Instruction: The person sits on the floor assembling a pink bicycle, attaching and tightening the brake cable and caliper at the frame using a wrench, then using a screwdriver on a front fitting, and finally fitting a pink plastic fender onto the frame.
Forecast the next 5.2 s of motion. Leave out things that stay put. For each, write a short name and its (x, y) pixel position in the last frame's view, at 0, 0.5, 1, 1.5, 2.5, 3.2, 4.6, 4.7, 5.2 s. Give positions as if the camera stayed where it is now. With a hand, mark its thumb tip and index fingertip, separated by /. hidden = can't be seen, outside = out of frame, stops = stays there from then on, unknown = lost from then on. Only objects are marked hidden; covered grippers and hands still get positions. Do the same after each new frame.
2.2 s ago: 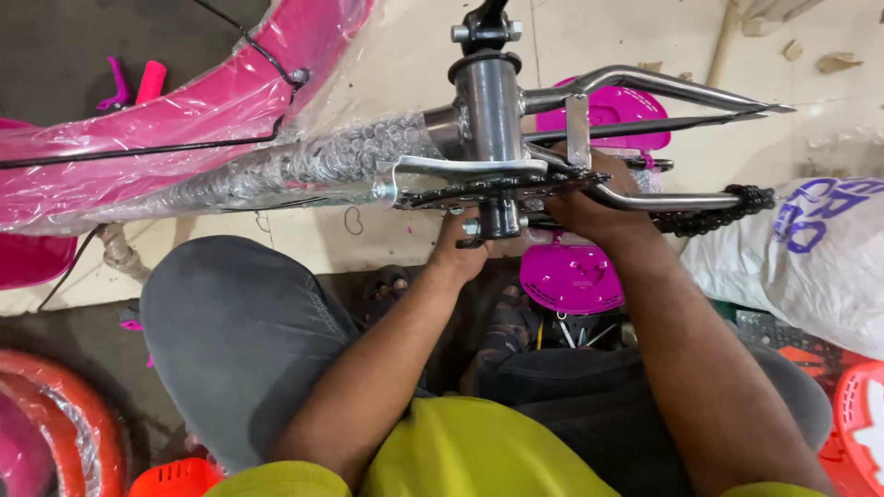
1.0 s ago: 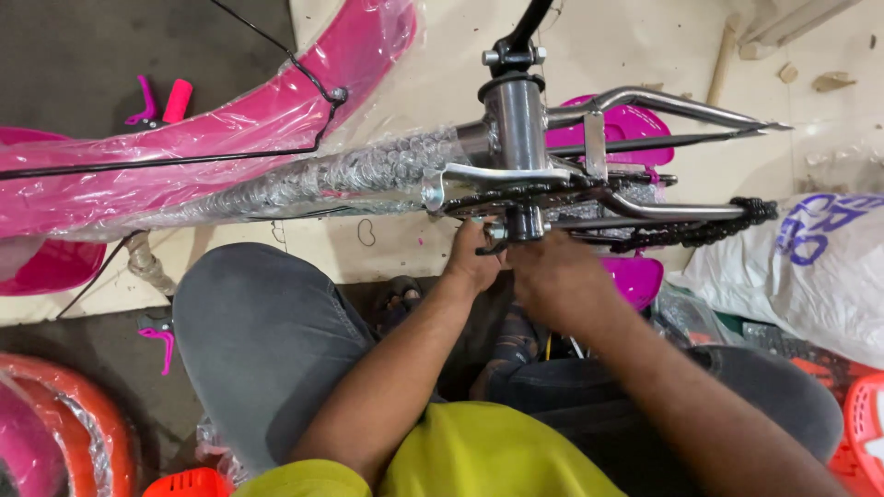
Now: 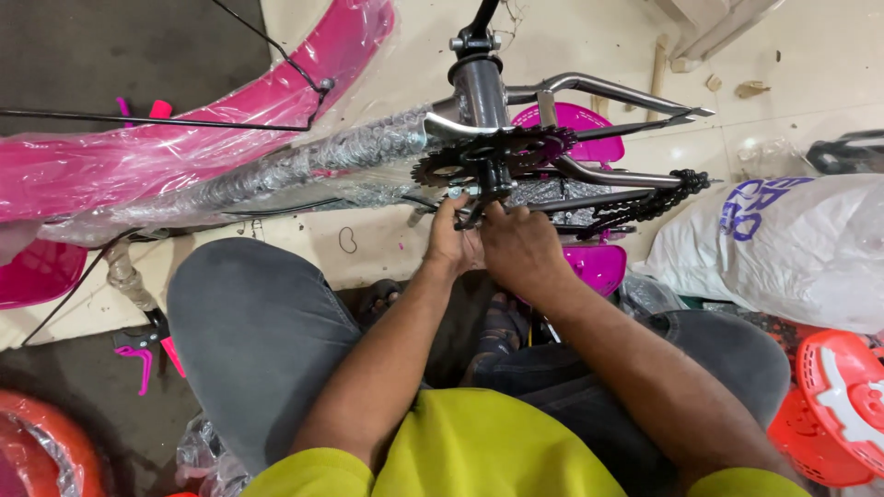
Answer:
left hand: (462, 196)/(493, 201) (458, 197)/(492, 196) (458, 190)/(486, 188) (467, 199)/(477, 191) (464, 197)/(487, 198) (462, 192)/(485, 193) (461, 194)/(478, 192) (461, 195)/(478, 190) (467, 191)/(484, 185)
right hand: (490, 247)/(496, 238) (489, 246)/(496, 238) (493, 237)/(498, 235) (498, 232)/(510, 226) (502, 213)/(497, 178) (496, 208)/(499, 175) (516, 205)/(507, 185) (519, 207)/(507, 190) (495, 181)/(491, 163)

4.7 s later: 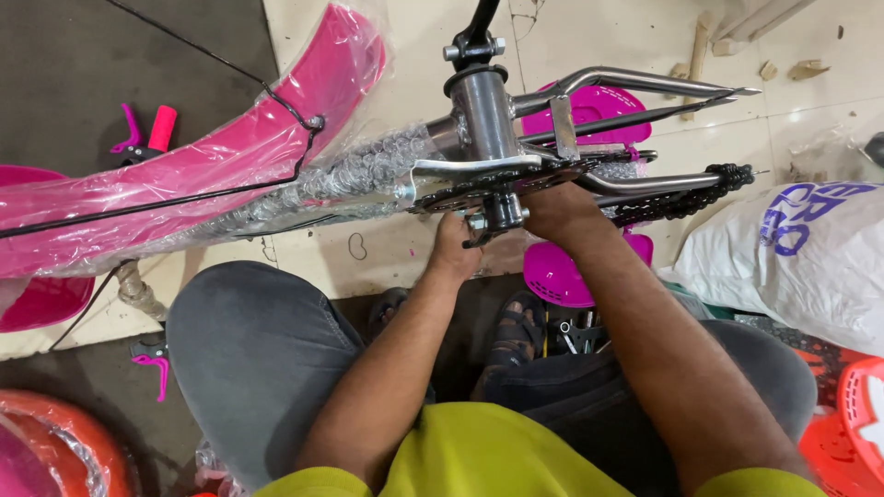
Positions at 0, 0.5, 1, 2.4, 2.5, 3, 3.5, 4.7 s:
left hand: (464, 199)/(483, 193) (470, 196)/(488, 189) (479, 209)/(492, 194) (483, 209)/(489, 192) (485, 210)/(491, 188) stops
right hand: (525, 213)/(512, 194) (498, 191)/(493, 171) (495, 190)/(492, 167) (493, 190)/(489, 163) (479, 193)/(477, 170) (486, 186)/(486, 171) (487, 189)/(481, 165) (483, 194)/(482, 162)

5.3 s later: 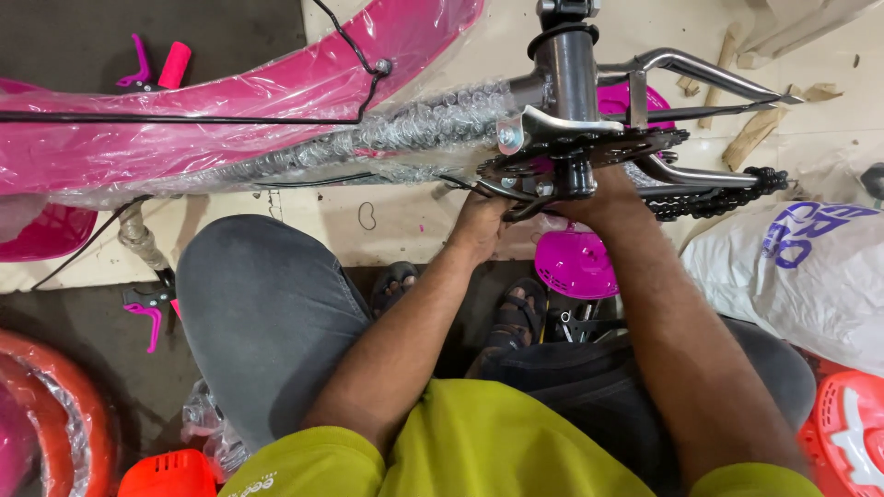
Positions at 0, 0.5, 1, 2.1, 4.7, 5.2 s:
black brake caliper with cable: hidden hidden hidden (474, 208) (549, 184) (549, 184)
left hand: (520, 192)/(524, 178) (517, 195)/(519, 176) (513, 188)/(520, 172) (483, 223)/(484, 218) (395, 134)/(385, 130) unknown
right hand: (532, 190)/(537, 144) (548, 180)/(548, 152) (574, 180)/(578, 160) (545, 194)/(552, 181) (649, 210)/(649, 199) (725, 221)/(733, 197)

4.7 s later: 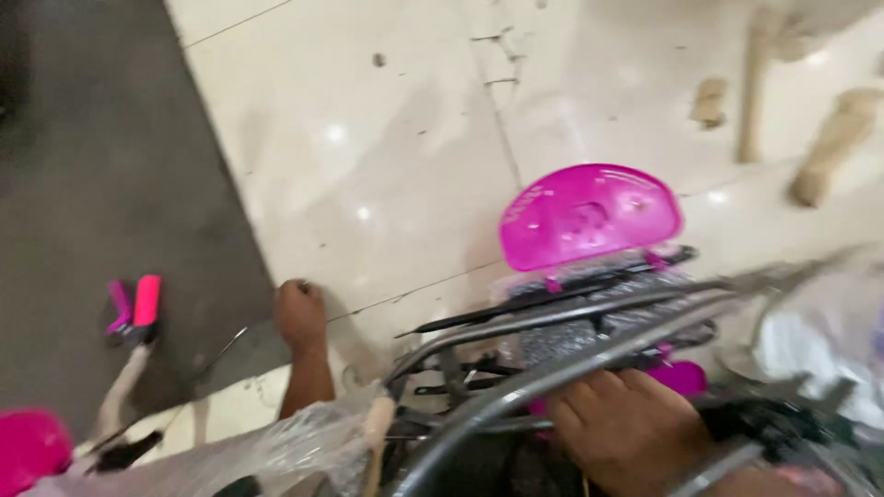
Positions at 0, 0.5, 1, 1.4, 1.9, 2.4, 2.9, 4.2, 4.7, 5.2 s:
black brake caliper with cable: (467, 376) (467, 376) (467, 376) (467, 376) (467, 376) (452, 368) (462, 363) (429, 490) (427, 461) (416, 475)
right hand: (565, 482)/(563, 460) outside outside outside outside outside outside (490, 401)/(492, 389) (505, 468)/(504, 443) (424, 486)/(421, 474)

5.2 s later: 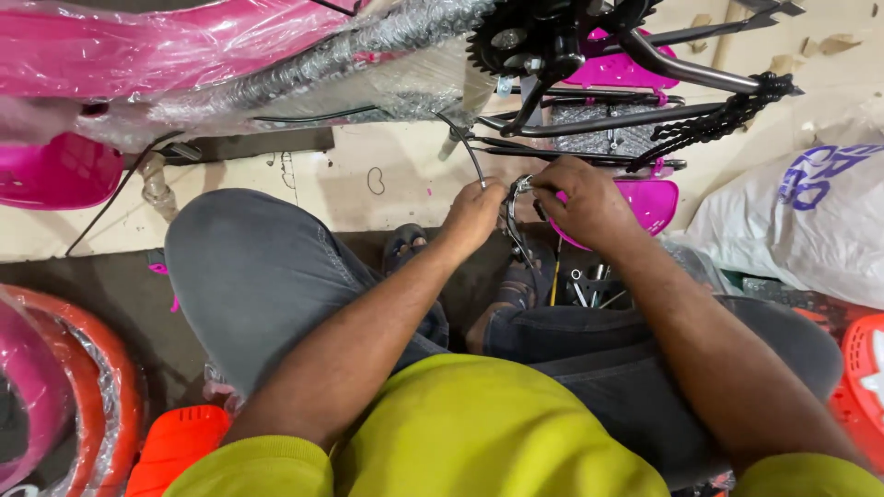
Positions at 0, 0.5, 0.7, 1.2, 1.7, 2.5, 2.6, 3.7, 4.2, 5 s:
black brake caliper with cable: (515, 204) (515, 204) (515, 204) (514, 206) (513, 209) (508, 211) (511, 215) (496, 201) (495, 206) (513, 215)
left hand: (499, 189)/(509, 202) (501, 188)/(508, 202) (501, 189)/(505, 206) (501, 187)/(505, 206) (499, 188)/(500, 207) (503, 181)/(512, 196) (505, 182)/(510, 196) (490, 205)/(483, 206) (483, 204)/(481, 200) (495, 208)/(509, 207)
right hand: (537, 193)/(538, 183) (536, 190)/(538, 181) (535, 191)/(539, 181) (554, 199)/(547, 183) (547, 202)/(537, 183) (521, 225)/(523, 204) (514, 247)/(521, 207) (500, 222)/(503, 213) (489, 214)/(491, 205) (560, 216)/(551, 227)

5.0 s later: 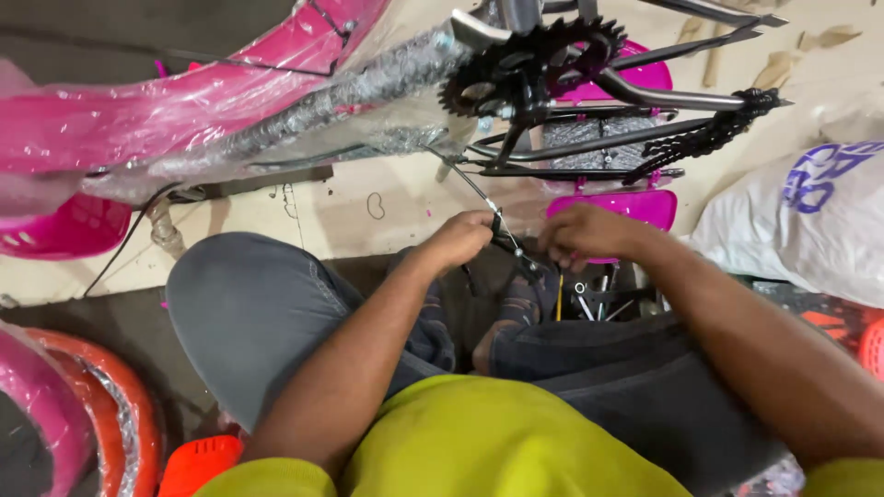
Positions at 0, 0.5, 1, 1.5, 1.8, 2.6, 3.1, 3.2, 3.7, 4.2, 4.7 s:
small silver open-end wrench: (544, 254) (569, 278) (552, 272) (568, 273) (567, 271) (546, 283) (536, 283) (534, 282) (541, 278) (540, 269) (531, 249)
left hand: (488, 238)/(502, 236) (512, 262)/(508, 228) (557, 303)/(532, 260) (553, 284)/(520, 266) (548, 286)/(530, 266) (548, 287)/(534, 265) (541, 281)/(520, 262) (542, 281)/(521, 265) (540, 282)/(528, 264) (535, 273)/(528, 255) (531, 269)/(530, 254)
right hand: (553, 243)/(545, 254) (537, 258)/(533, 268) (539, 256)/(535, 268) (585, 290)/(574, 278) (576, 284)/(575, 266) (560, 287)/(562, 302) (547, 287)/(554, 286) (546, 288)/(557, 288) (552, 277)/(566, 276) (557, 278)/(554, 267) (558, 246)/(544, 233)

